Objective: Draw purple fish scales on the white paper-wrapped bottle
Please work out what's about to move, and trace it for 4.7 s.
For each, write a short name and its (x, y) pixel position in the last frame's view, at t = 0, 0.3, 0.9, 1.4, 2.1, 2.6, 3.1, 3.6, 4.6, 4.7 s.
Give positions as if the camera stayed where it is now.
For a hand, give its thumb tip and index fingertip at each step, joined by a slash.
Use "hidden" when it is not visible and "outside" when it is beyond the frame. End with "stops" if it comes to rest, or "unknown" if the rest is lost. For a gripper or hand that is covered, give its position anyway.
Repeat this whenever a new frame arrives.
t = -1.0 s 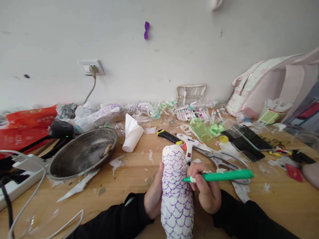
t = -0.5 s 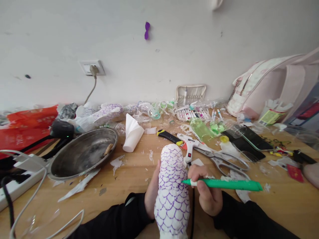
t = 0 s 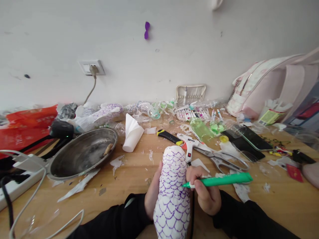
white paper-wrapped bottle with purple scales: (173, 193) (172, 193) (172, 193) (171, 193) (177, 192) (176, 193) (178, 192) (178, 190) stops
green marker pen: (217, 181) (214, 188) (214, 180) (212, 185) (223, 187) (217, 184) (223, 187) (213, 198) (225, 178) (225, 180)
left hand: (166, 162)/(182, 164) (166, 162)/(183, 162) (168, 162)/(181, 165) (166, 161)/(184, 163) (165, 162)/(182, 162) (164, 163)/(184, 165) (165, 162)/(184, 162) (171, 170)/(185, 166) (169, 168)/(190, 170) (169, 169)/(191, 171)
right hand: (194, 180)/(190, 186) (189, 183)/(187, 188) (192, 179)/(188, 184) (190, 183)/(187, 189) (196, 184)/(190, 184) (192, 182)/(189, 187) (196, 181)/(192, 185) (187, 189)/(184, 194) (202, 177)/(196, 184) (203, 173)/(196, 179)

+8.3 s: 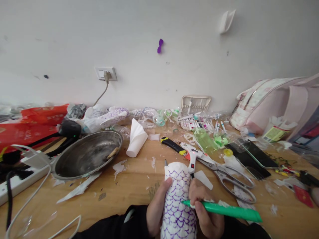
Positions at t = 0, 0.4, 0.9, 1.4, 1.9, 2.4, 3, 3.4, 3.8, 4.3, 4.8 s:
green marker pen: (221, 210) (223, 210) (217, 218) (215, 218) (234, 214) (236, 210) (226, 197) (234, 201) (237, 203) (227, 209) (238, 209)
left hand: (171, 178)/(191, 182) (171, 177)/(191, 180) (172, 176)/(188, 175) (172, 176)/(185, 173) (170, 177)/(191, 183) (170, 178)/(192, 183) (171, 178)/(192, 183) (171, 179)/(191, 186) (170, 178)/(185, 180) (175, 182)/(188, 177) (174, 181)/(186, 173)
right hand: (197, 199)/(192, 207) (199, 199)/(193, 208) (192, 206)/(190, 212) (193, 208)/(189, 212) (208, 203)/(200, 208) (208, 201)/(200, 208) (205, 189)/(197, 198) (207, 193)/(201, 202) (210, 191)/(203, 196) (199, 190)/(196, 197) (207, 191)/(204, 203)

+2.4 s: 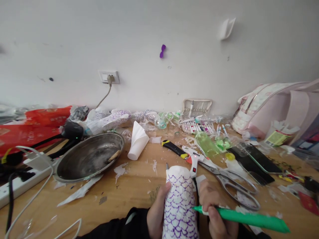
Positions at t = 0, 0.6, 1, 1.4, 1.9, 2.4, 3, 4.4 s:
green marker pen: (240, 217) (230, 204) (238, 207) (240, 210) (231, 216) (242, 216) (227, 225) (225, 233)
left hand: (172, 183)/(194, 189) (173, 183)/(194, 188) (173, 184)/(193, 192) (171, 183)/(187, 185) (177, 187)/(189, 181) (175, 186)/(188, 178) (177, 187)/(189, 181) (178, 188)/(184, 177)
right hand: (211, 207)/(203, 215) (207, 195)/(200, 204) (210, 199)/(204, 209) (213, 197)/(205, 202) (201, 196)/(198, 203) (210, 197)/(207, 209) (205, 204)/(200, 213) (206, 214)/(200, 223)

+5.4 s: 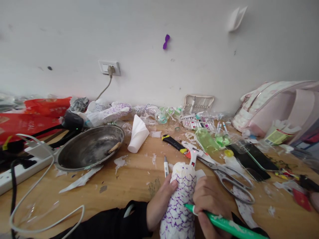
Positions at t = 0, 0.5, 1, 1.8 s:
green marker pen: (225, 225) (232, 214) (237, 204) (244, 211)
left hand: (177, 179)/(183, 172) (175, 178)/(183, 170) (173, 177)/(186, 174) (169, 171)/(175, 178)
right hand: (202, 205)/(198, 217) (203, 194)/(198, 197) (206, 188)/(202, 195) (208, 191)/(204, 194)

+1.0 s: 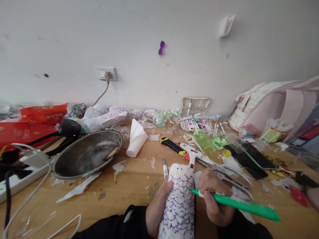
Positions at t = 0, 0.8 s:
green marker pen: (234, 204) (240, 210)
left hand: (172, 179)/(185, 176) (168, 174)/(174, 181)

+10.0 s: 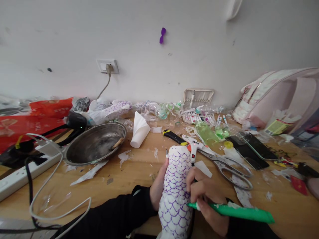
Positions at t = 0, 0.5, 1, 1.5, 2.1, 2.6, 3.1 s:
white paper-wrapped bottle with purple scales: (175, 192) (175, 192) (177, 191) (179, 190) (175, 184) stops
green marker pen: (230, 211) (222, 211) (225, 203) (223, 203) (225, 212) (217, 214) (221, 209)
left hand: (170, 158)/(194, 166) (170, 159)/(192, 166) (170, 160)/(190, 163) (170, 158)/(191, 164) (166, 154)/(179, 154) (165, 153)/(173, 148) (165, 153)/(180, 154)
right hand: (194, 193)/(190, 204) (194, 193)/(189, 200) (191, 190)/(188, 202) (190, 187)/(191, 203) (194, 191)/(192, 198) (189, 193)/(184, 199) (192, 188)/(185, 191)

